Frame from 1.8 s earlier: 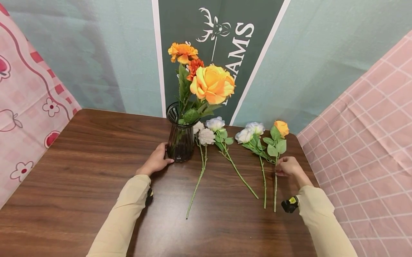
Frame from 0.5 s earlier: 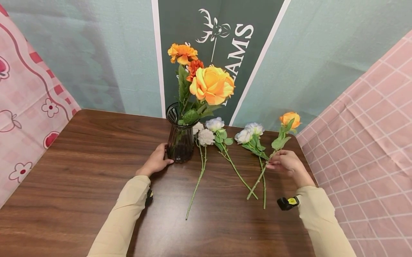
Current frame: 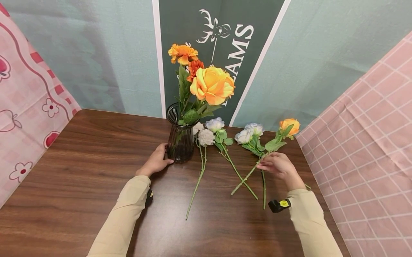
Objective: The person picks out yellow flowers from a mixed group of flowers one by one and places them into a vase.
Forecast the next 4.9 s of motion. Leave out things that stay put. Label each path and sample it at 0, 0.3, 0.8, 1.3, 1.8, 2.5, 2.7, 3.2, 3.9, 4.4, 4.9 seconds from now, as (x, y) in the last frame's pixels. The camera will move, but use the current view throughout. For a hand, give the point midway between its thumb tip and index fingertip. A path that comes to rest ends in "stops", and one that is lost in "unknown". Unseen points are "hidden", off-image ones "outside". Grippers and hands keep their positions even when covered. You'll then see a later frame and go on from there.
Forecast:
yellow rosebud with leafy stem: (267, 153) (263, 154) (260, 153) (259, 153) (256, 152) (257, 146) (259, 143) (264, 133) (267, 112) (264, 104) (262, 99)
right hand: (268, 161) (262, 161) (256, 160) (254, 158) (252, 156) (253, 149) (254, 147) (258, 136) (259, 115) (249, 107) (241, 104)

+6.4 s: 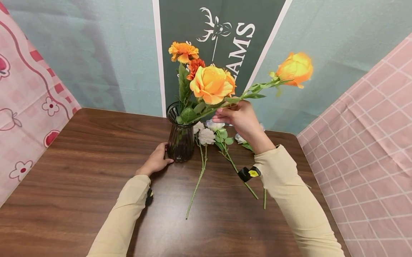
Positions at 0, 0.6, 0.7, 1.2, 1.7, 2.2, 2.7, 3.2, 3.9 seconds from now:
yellow rosebud with leafy stem: (245, 96) (247, 97) (247, 97) (247, 96) (246, 94) (246, 94) (236, 95) (227, 99) (219, 102)
right hand: (221, 108) (223, 107) (226, 106) (230, 106) (230, 104) (230, 103) (222, 107) (213, 113) (205, 119)

